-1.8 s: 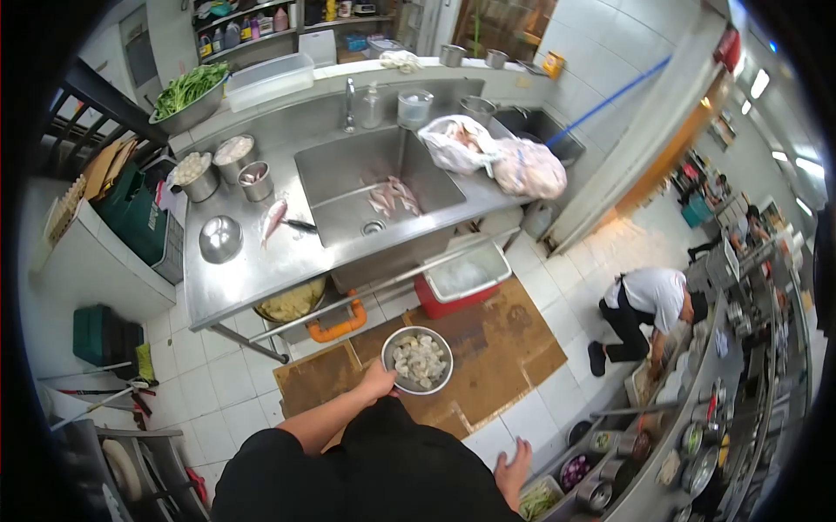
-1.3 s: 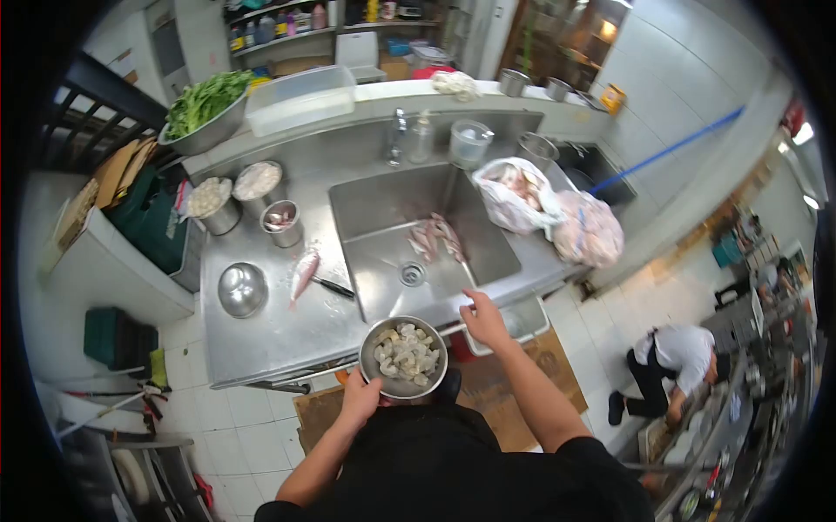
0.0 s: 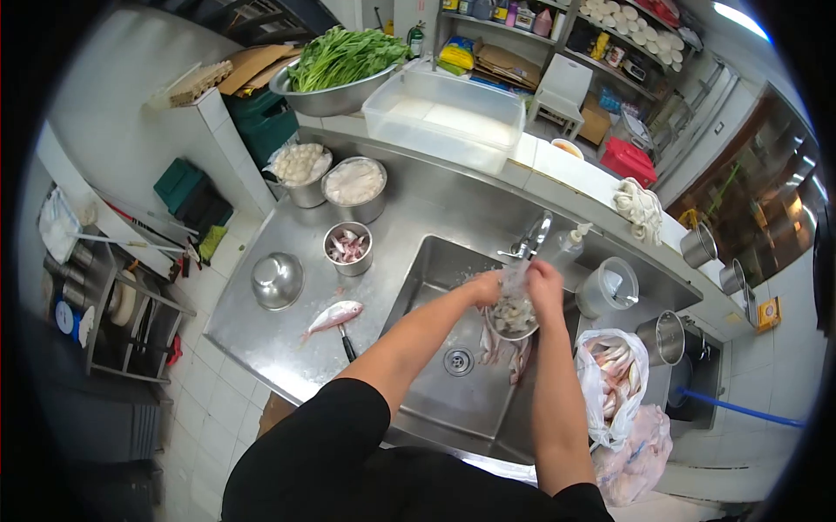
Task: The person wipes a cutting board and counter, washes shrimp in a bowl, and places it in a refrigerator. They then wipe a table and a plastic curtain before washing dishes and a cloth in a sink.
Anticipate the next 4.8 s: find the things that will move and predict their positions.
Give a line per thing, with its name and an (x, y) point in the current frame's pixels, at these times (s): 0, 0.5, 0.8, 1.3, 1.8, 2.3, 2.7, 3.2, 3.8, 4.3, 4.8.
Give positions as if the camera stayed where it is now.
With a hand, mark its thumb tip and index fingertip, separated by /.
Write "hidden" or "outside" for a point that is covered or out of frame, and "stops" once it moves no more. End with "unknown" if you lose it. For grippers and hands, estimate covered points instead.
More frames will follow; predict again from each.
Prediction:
steel mixing bowl: (512, 315) (489, 292) (486, 297) (498, 303) (495, 309) (492, 308) (505, 331) (500, 326) (479, 287) (488, 294) (501, 317)
peeled shrimp: (513, 316) (494, 294) (491, 307) (507, 309) (502, 314) (502, 315) (506, 332) (498, 313) (489, 293) (497, 305) (508, 322)
left hand: (503, 289)/(511, 267) (477, 297)/(478, 260) (483, 307)/(501, 291) (498, 308)/(512, 280) (498, 292)/(493, 280) (503, 305)/(495, 282) (512, 321)/(508, 305) (500, 322)/(504, 310) (481, 295)/(494, 274) (484, 302)/(503, 283) (508, 318)/(497, 289)
right hand: (527, 269)/(526, 260) (492, 316)/(485, 308) (495, 319)/(486, 314) (503, 324)/(495, 317) (502, 327)/(515, 307) (494, 332)/(500, 316) (505, 354)/(534, 330) (495, 349)/(527, 319) (487, 312)/(478, 308) (492, 319)/(486, 311) (508, 343)/(515, 324)

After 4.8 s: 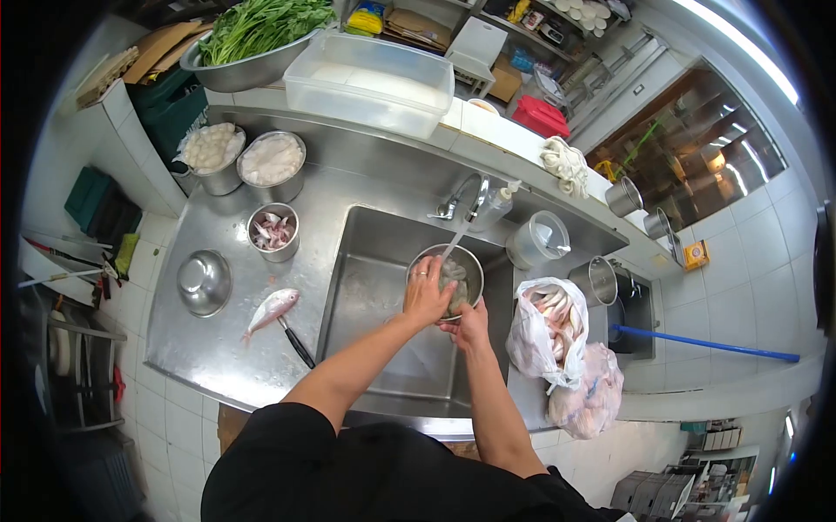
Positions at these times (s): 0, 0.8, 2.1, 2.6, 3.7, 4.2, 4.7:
steel mixing bowl: (445, 281) (473, 305) (426, 307) (419, 306) (427, 340) (331, 395) (327, 383)
peeled shrimp: (453, 284) hidden hidden hidden (403, 341) (311, 404) (308, 391)
left hand: (453, 281)/(437, 253) (476, 300)/(463, 279) (476, 338)/(486, 329) (460, 337)/(471, 327) (403, 354)/(406, 321) (331, 428)/(307, 395) (328, 415)/(306, 386)
right hand: (457, 305)/(460, 285) (480, 334)/(502, 306) (428, 344)/(456, 295) (418, 343)/(440, 291) (540, 292)/(546, 281) (628, 196)/(628, 193) (619, 187)/(623, 182)

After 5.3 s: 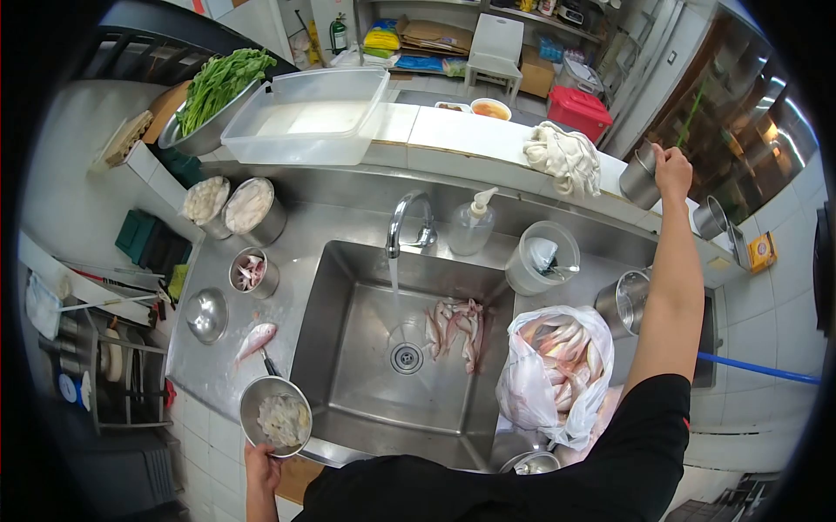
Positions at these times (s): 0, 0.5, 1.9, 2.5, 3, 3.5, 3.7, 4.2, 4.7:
steel mixing bowl: (276, 416) (260, 421) (162, 407) (391, 310) (302, 278) (252, 264) (191, 330) hidden hidden
peeled shrimp: (282, 420) (267, 419) (228, 398) (231, 404) (220, 421) (198, 498) (206, 520) (155, 510) (140, 515)
small steel canister: (643, 172) (692, 150) (223, 407) (230, 403) (217, 420) (194, 498) (201, 520) (151, 512) (136, 517)
left hand: (270, 444)/(260, 418) (259, 446)/(247, 420) (177, 372)/(201, 363) (211, 405)/(204, 398) (216, 427)/(216, 431) (205, 508)/(206, 510) outside (162, 515)/(166, 517) outside
right hand: (654, 140)/(665, 156) (698, 161)/(701, 164) (211, 398)/(185, 374) (409, 317)/(408, 307) (352, 258)/(324, 227) (285, 271)/(276, 242) (202, 374)/(194, 353) (162, 509)/(153, 502) (145, 511)/(138, 504)

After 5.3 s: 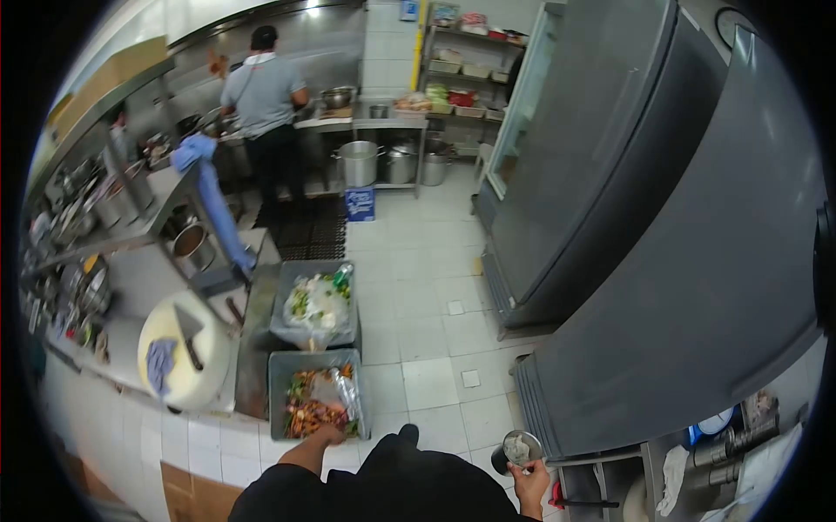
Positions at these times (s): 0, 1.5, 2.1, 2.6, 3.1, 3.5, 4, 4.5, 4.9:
peeled shrimp: (519, 450) (539, 244) hidden hidden hidden hidden hidden hidden hidden
small steel canister: (521, 449) (538, 248) (576, 132) (591, 144) (592, 149) (592, 149) hidden hidden hidden
refrigerator door: (581, 163) (513, 79) (487, 73) (488, 68) (513, 56) (538, 70) (610, 167) hidden hidden
left hand: (350, 437)/(339, 432) (469, 99)/(471, 100) (439, 73)/(440, 75) (438, 83)/(437, 85) (460, 88)/(455, 88) (497, 104)/(493, 100) (599, 288)/(609, 278) (545, 451)/(542, 442) (641, 520)/(648, 515)
right hand: (509, 463)/(526, 465) (534, 253)/(545, 260) (577, 133)/(585, 140) (587, 146)/(593, 146) (507, 282)/(506, 287) (540, 351)/(541, 357) (437, 471)/(432, 478) (433, 465)/(430, 466) outside

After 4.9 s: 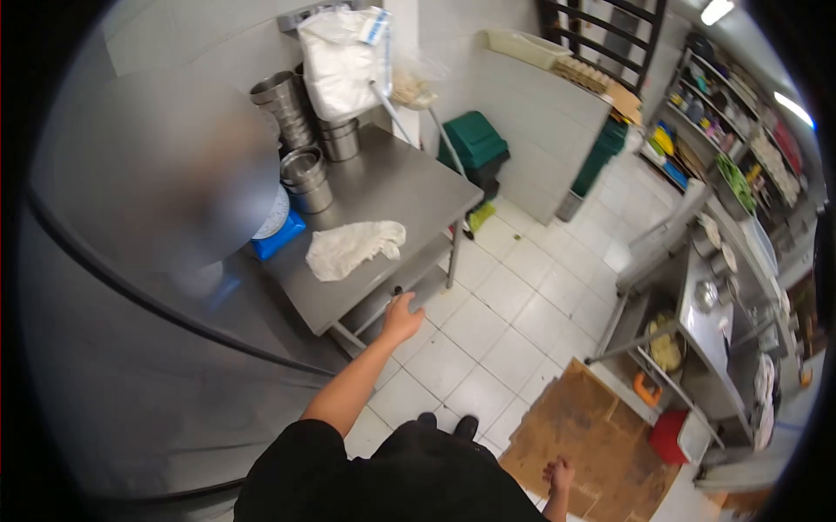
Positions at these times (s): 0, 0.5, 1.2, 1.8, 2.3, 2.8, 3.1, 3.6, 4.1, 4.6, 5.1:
white cloth: (353, 248) (358, 242) (384, 162) (380, 147) (432, 199) (338, 259) (396, 214) (377, 218) (443, 188) (325, 295) (365, 247)
left hand: (423, 310)/(412, 294) (380, 231)/(340, 223) (392, 145)/(383, 135) (385, 127)/(376, 124) (448, 203)/(445, 183) (357, 242)/(336, 232) (406, 203)/(396, 188) (384, 203)/(364, 190) (455, 189)/(457, 170) (334, 296)/(331, 270) (423, 249)/(400, 224)
right hand: (551, 459)/(551, 454) (553, 382)/(550, 385) (540, 315)/(537, 317) (538, 276)/(538, 279) (540, 308)/(537, 311) (546, 361)/(544, 361) (546, 343)/(541, 343) (530, 370)/(527, 371) (527, 346)/(526, 349) (537, 384)/(535, 384) (531, 503)/(527, 504)

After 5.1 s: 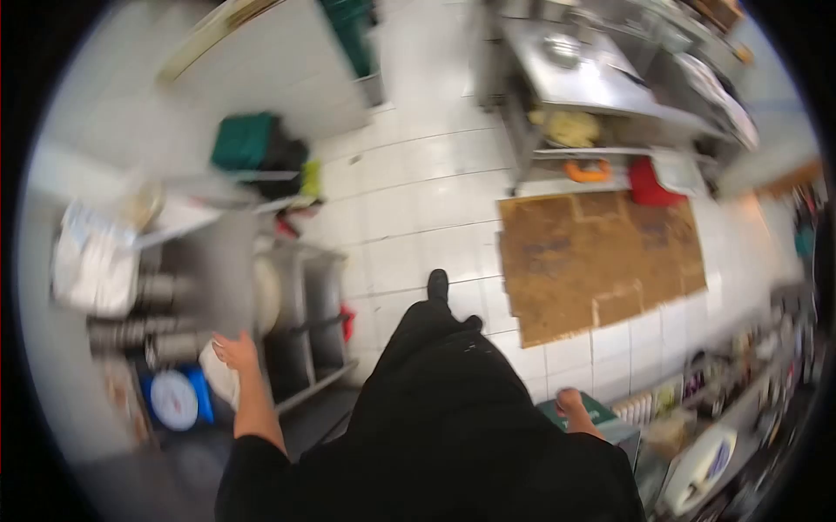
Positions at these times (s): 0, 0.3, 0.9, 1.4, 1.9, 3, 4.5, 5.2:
blue cloth: (716, 463) (716, 463) (716, 463) (716, 463) (718, 462) (737, 412) (717, 428) (738, 419)
left hand: (246, 327)/(217, 333) (488, 294)/(472, 288) (561, 218)/(551, 212) (655, 243)/(650, 238) (685, 263)/(678, 258) (768, 348)/(766, 347) (763, 404)/(768, 404) (765, 392)/(763, 400)
right hand: (559, 390)/(555, 394) (535, 354)/(534, 352) (633, 370)/(629, 373) (631, 383)/(624, 384) (745, 440)/(746, 451) (760, 396)/(761, 404) (742, 425)/(735, 431) (762, 408)/(758, 417)

